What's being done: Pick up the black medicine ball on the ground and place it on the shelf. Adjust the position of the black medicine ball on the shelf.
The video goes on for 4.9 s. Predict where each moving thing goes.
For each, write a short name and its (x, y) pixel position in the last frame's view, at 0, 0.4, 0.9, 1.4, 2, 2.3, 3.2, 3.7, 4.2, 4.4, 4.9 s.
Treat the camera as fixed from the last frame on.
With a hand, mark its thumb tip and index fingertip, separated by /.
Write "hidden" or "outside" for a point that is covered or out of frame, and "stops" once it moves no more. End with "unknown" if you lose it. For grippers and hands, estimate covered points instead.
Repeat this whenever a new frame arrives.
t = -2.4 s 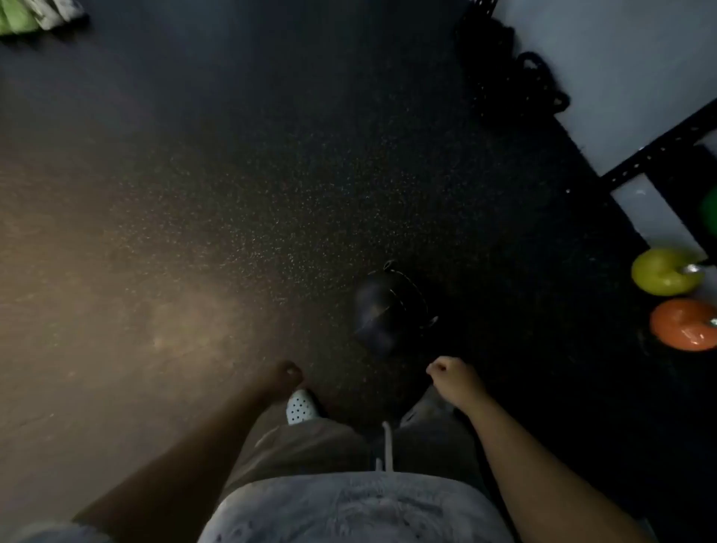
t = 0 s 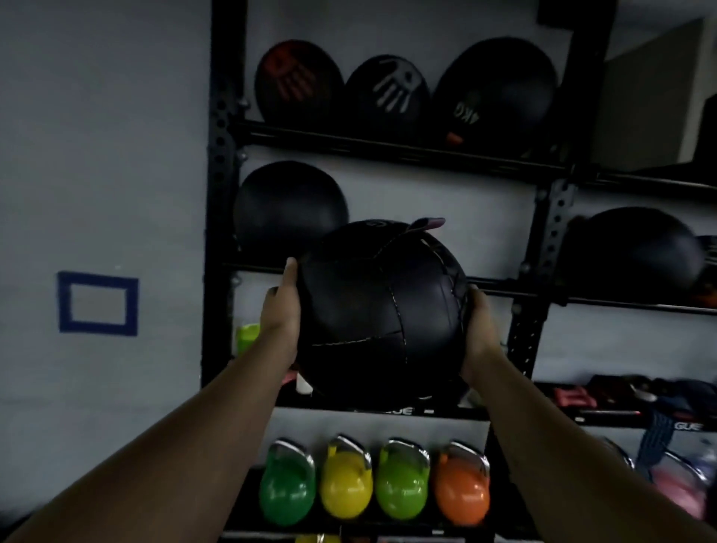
black 2 kg medicine ball with purple tab: (382, 313) (403, 259) (399, 230) (390, 241) (387, 242) (387, 240) (371, 233) stops
left hand: (291, 259)/(301, 281) (346, 207)/(338, 227) (369, 186)/(352, 196) (396, 209)/(375, 195) (398, 212)/(374, 197) (396, 213)/(374, 198) (480, 118)/(468, 108) (491, 75)/(464, 70) (492, 73)/(476, 67) (490, 73)/(477, 66) (496, 75)/(475, 71)
right hand: (463, 286)/(445, 297) (466, 233)/(454, 241) (446, 205)/(442, 208) (425, 199)/(420, 204) (427, 198)/(422, 204) (426, 206)/(425, 207) (541, 123)/(537, 123) (558, 91)/(559, 92) (555, 83)/(536, 82) (557, 83)/(538, 79) (572, 85)/(553, 81)

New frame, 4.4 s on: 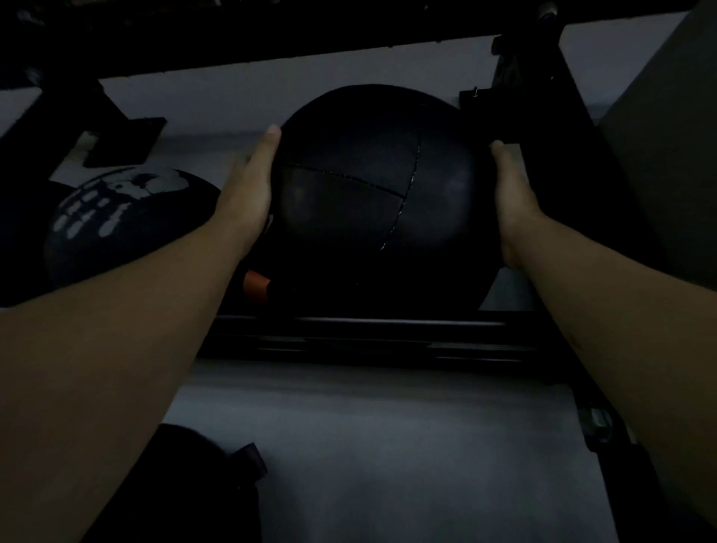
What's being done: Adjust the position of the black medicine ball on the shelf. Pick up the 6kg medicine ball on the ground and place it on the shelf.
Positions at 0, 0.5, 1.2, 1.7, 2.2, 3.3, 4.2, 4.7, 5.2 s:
black 4 kg medicine ball with orange tab: (383, 204) (388, 193) (364, 135) (424, 241) (461, 469) outside (429, 534) stops
left hand: (278, 123)/(296, 147) (267, 106)/(277, 145) outside/(79, 19) unknown
right hand: (485, 141)/(460, 166) (514, 115)/(478, 145) outside unknown

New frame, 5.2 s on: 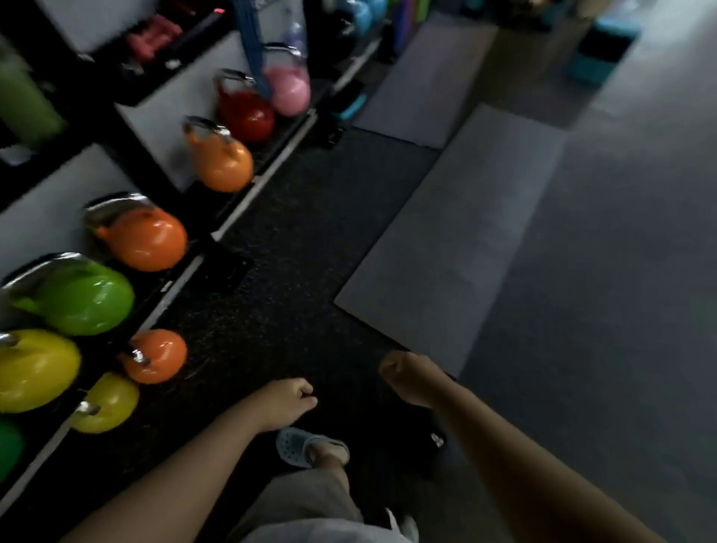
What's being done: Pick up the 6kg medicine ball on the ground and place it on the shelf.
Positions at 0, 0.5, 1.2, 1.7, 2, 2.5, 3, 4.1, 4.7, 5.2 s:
small black 6 kg medicine ball: (417, 431) (417, 431) (417, 431) (437, 442) (456, 418) (466, 218) hidden hidden hidden hidden
left hand: (319, 398)/(314, 389) (442, 447)/(438, 438) (421, 418)/(412, 424) (419, 410)/(425, 428) (434, 380)/(446, 395) (407, 168)/(444, 182) unknown
right hand: (385, 367)/(383, 381) (534, 467)/(526, 470) (478, 438)/(475, 447) (468, 429)/(454, 437) (496, 405)/(479, 412) (539, 156)/(498, 177) unknown

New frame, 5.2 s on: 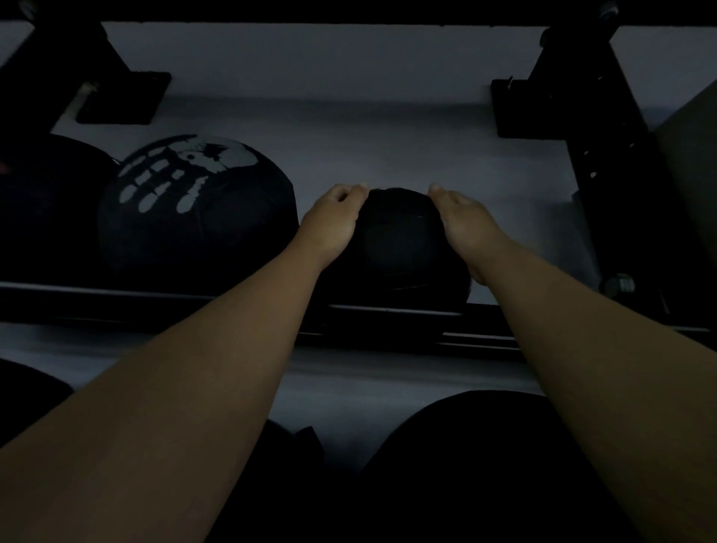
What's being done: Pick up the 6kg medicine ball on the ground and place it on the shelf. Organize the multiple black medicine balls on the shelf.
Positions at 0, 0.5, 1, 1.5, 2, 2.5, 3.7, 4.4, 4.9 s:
black 4 kg medicine ball with orange tab: (487, 487) (487, 487) (487, 487) outside outside outside outside outside outside
left hand: (367, 179)/(371, 198) (353, 198)/(350, 193) (454, 299)/(395, 270) outside/(407, 511) outside/(409, 519) outside/(404, 487) outside/(420, 498) outside/(388, 490) outside/(389, 506)
right hand: (431, 188)/(419, 214) (438, 205)/(435, 197) (557, 302)/(525, 290) (664, 519)/(641, 447) (605, 414)/(577, 400) (643, 467)/(615, 438) (633, 453)/(604, 429) outside/(621, 440) outside/(623, 458)

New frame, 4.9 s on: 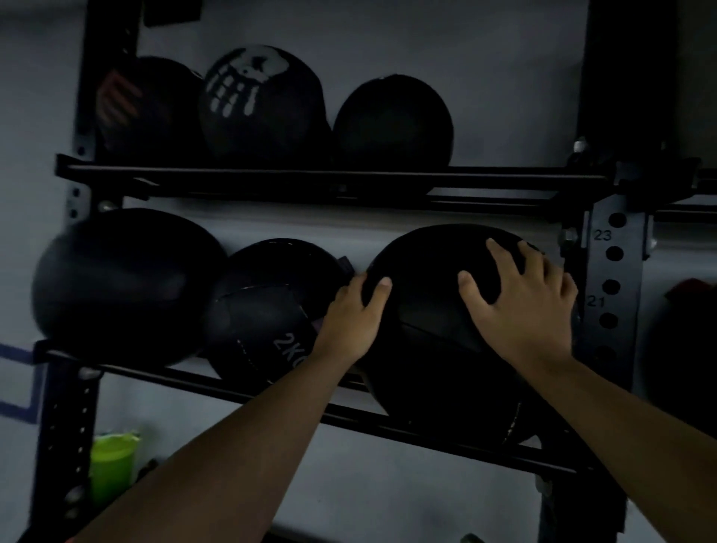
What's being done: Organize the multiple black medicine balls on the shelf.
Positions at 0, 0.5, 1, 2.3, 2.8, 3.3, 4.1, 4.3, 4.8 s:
black 2 kg medicine ball with purple tab: (274, 316) (242, 312) (249, 310) (261, 311) (273, 312) (273, 316) (273, 308) stops
black 4 kg medicine ball with orange tab: (465, 334) (469, 303) stops
left hand: (382, 277)/(372, 273) (220, 249)/(220, 244) (251, 234)/(261, 248) (243, 267)/(250, 245) (257, 240)/(259, 242) (241, 249)/(245, 243) (68, 219)/(96, 210) (78, 221)/(97, 210) (122, 218)/(135, 212)
right hand: (463, 273)/(487, 245) (260, 273)/(289, 253) (254, 255)/(291, 241) (285, 247)/(294, 239) (294, 245)/(302, 238) (293, 249)/(301, 242) (90, 226)/(134, 211) (92, 227)/(133, 211) (147, 193)/(169, 196)

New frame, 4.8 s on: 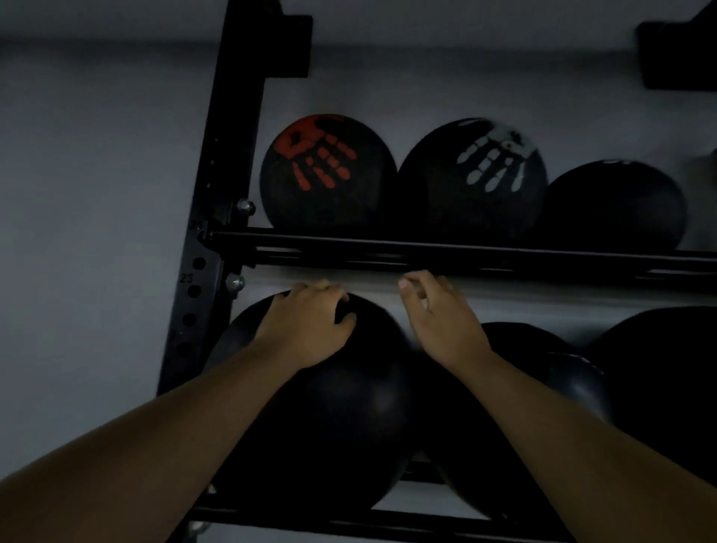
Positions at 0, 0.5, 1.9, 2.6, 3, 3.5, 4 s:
small black 6 kg medicine ball: (614, 215) (614, 215) (631, 221) (673, 232) (607, 219) stops
left hand: (357, 308)/(350, 297) (588, 213)/(577, 218) (653, 171)/(616, 162) (603, 154)/(580, 157) (453, 148)/(439, 134) (452, 172)/(441, 139) (340, 152)/(338, 132)
right hand: (410, 279)/(408, 278) (689, 174)/(679, 177) (661, 163)/(638, 168) (641, 139)/(609, 156) (495, 124)/(486, 114) (464, 152)/(467, 123) (362, 151)/(367, 132)

